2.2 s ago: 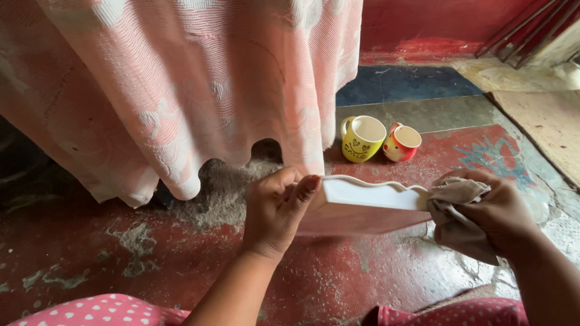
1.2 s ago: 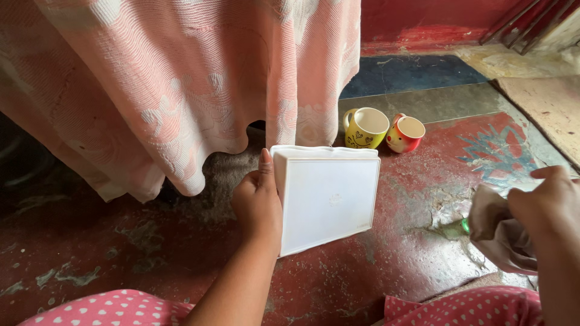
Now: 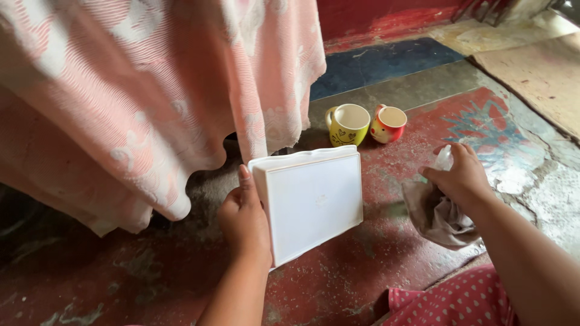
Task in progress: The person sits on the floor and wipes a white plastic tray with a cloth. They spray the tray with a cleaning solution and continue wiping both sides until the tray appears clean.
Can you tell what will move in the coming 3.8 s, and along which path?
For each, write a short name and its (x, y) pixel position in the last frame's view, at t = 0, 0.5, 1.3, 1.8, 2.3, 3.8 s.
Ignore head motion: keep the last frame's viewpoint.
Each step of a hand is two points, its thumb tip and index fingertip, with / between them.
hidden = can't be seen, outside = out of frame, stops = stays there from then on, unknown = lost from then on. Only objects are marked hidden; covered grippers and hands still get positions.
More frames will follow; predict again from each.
grey-beige wiping cloth: (440, 216) (411, 246) (408, 248) (416, 254) (415, 245) (425, 256)
green spray bottle: (412, 195) (392, 223) (388, 226) (400, 231) (397, 219) (400, 241)
right hand: (422, 171)/(439, 149) (367, 229)/(348, 190) (371, 189)/(352, 184) (380, 158)/(358, 176) (389, 152)/(368, 169) (373, 168)/(375, 190)

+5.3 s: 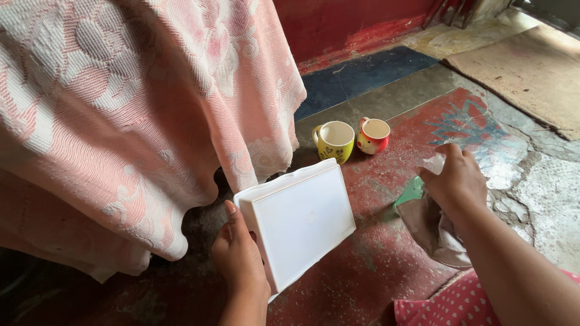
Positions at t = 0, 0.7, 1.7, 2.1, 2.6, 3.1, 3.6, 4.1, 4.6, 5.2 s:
white plastic tray: (300, 223) (300, 223) (288, 224) (301, 231) (307, 221) (311, 221) (303, 236) (304, 235) (333, 214) (307, 231)
grey-beige wiping cloth: (435, 232) (440, 235) (321, 257) (295, 251) (300, 225) (299, 227) (353, 227) (314, 191) (311, 201) (316, 195)
left hand: (228, 202)/(255, 215) (229, 203)/(256, 217) (231, 208)/(259, 215) (233, 211)/(257, 209) (233, 210)/(260, 209) (232, 211)/(259, 210) (239, 214)/(263, 214) (242, 211)/(264, 211) (256, 209)/(272, 204) (252, 200)/(278, 215)
right hand: (419, 173)/(442, 148) (417, 182)/(439, 142) (353, 197)/(344, 204) (305, 232)/(295, 207) (282, 253)/(274, 216) (285, 232)/(278, 210) (327, 200)/(323, 196) (312, 213)/(294, 184) (278, 234)/(262, 210) (306, 190)/(304, 184)

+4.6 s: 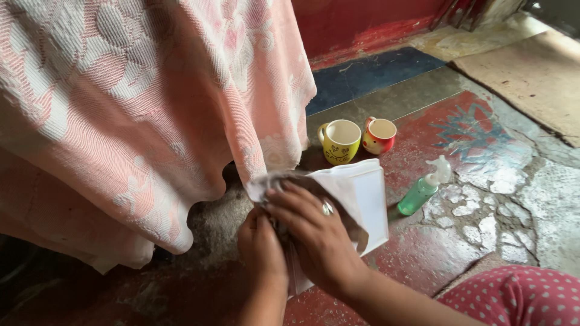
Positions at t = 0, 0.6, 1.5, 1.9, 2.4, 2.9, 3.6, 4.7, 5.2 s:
white plastic tray: (340, 213) (316, 229) (316, 203) (329, 202) (330, 227) (317, 197) (295, 192) (304, 186) (327, 195)
grey-beige wiping cloth: (322, 199) (327, 193) (310, 231) (321, 217) (319, 198) (331, 231) (342, 244) (369, 270) (325, 271)
left hand: (262, 205)/(278, 201) (261, 196)/(286, 212) (240, 198)/(274, 197) (244, 198)/(283, 190) (255, 197)/(290, 188) (256, 191)/(284, 196) (215, 202)/(249, 193) (212, 213)/(249, 206) (238, 210)/(271, 203)
right hand: (288, 231)/(272, 207) (316, 188)/(315, 181) (272, 258)/(259, 238) (274, 237)/(262, 215) (279, 219)/(272, 202) (281, 254)/(268, 235) (333, 277)/(318, 271) (359, 224)/(358, 220) (329, 231)/(320, 224)

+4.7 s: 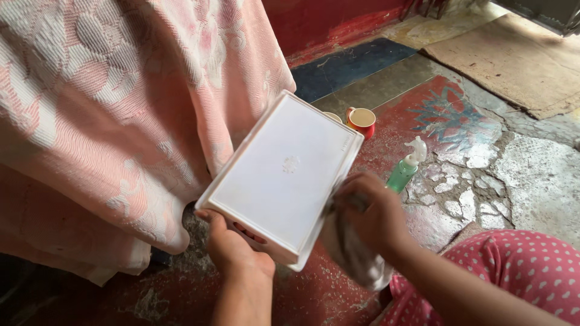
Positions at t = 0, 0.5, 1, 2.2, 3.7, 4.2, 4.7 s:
white plastic tray: (285, 176) (308, 182) (319, 190) (271, 178) (309, 205) (335, 191) (304, 214)
grey-beige wiping cloth: (352, 246) (311, 251) (306, 229) (307, 205) (295, 231) (309, 206) (381, 191)
left hand: (200, 210)/(235, 200) (225, 204)/(256, 195) (234, 201)/(261, 197) (196, 212)/(231, 200) (251, 196)/(273, 214) (242, 196)/(267, 197) (222, 186)/(260, 215)
right hand: (339, 206)/(339, 202) (312, 215)/(303, 209) (272, 252)/(256, 212) (295, 231)/(309, 197) (277, 172)/(276, 157) (248, 186)/(244, 181) (354, 126)/(354, 129)

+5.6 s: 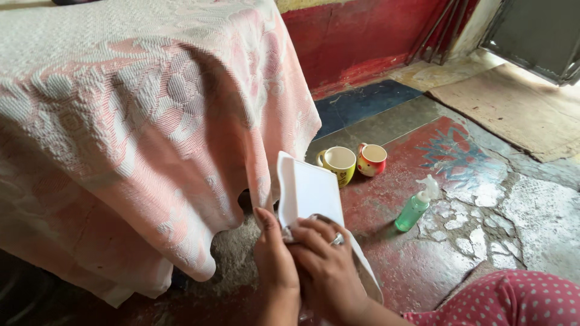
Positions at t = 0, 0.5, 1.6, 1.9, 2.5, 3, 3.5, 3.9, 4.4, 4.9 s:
white plastic tray: (315, 208) (320, 199) (317, 212) (322, 204) (329, 198) (337, 265) (318, 273) (316, 264) (320, 278) (320, 282)
grey-beige wiping cloth: (355, 258) (356, 248) (352, 241) (343, 293) (369, 236) (367, 208) (326, 200) (323, 208) (329, 217) (337, 238)
left hand: (257, 212)/(299, 223) (261, 211)/(302, 227) (255, 206)/(296, 231) (270, 207)/(304, 217) (276, 213)/(308, 229) (287, 211)/(307, 250) (247, 213)/(285, 207) (253, 213)/(286, 205) (274, 209)/(292, 226) (276, 205)/(291, 235)
right hand: (294, 263)/(289, 244) (286, 229)/(286, 218) (296, 252)/(290, 244) (302, 243)/(298, 236) (295, 230)/(284, 214) (308, 177)/(301, 169) (280, 223)/(266, 209) (297, 204)/(290, 196) (298, 209)/(303, 203) (300, 197)/(308, 188)

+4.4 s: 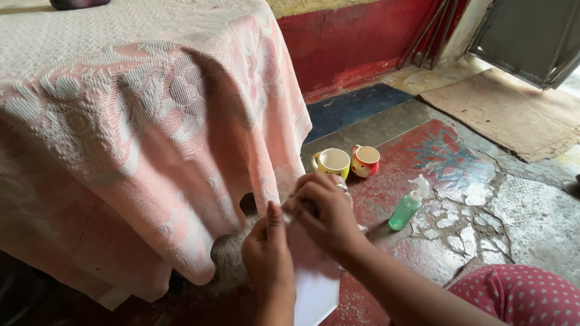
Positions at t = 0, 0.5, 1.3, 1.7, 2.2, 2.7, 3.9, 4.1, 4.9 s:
white plastic tray: (314, 272) (314, 275) (311, 247) (310, 250) (304, 266) (306, 272) (308, 259) (307, 267) (306, 264)
grey-beige wiping cloth: (322, 213) (331, 233) (337, 220) (335, 216) (357, 218) (306, 208) (335, 249) (329, 223) (329, 247)
left hand: (269, 206)/(287, 223) (271, 202)/(286, 231) (286, 207)/(289, 241) (287, 199)/(287, 192) (274, 194)/(289, 204) (275, 197)/(291, 213) (266, 195)/(287, 206) (268, 196)/(290, 207) (288, 202)/(285, 202)
right hand: (292, 205)/(297, 199) (294, 194)/(302, 185) (310, 192)/(316, 183) (308, 196)/(311, 184) (304, 224)/(294, 206) (292, 213)/(297, 196) (313, 208)/(300, 200) (309, 216)/(294, 210) (321, 205)/(311, 188)

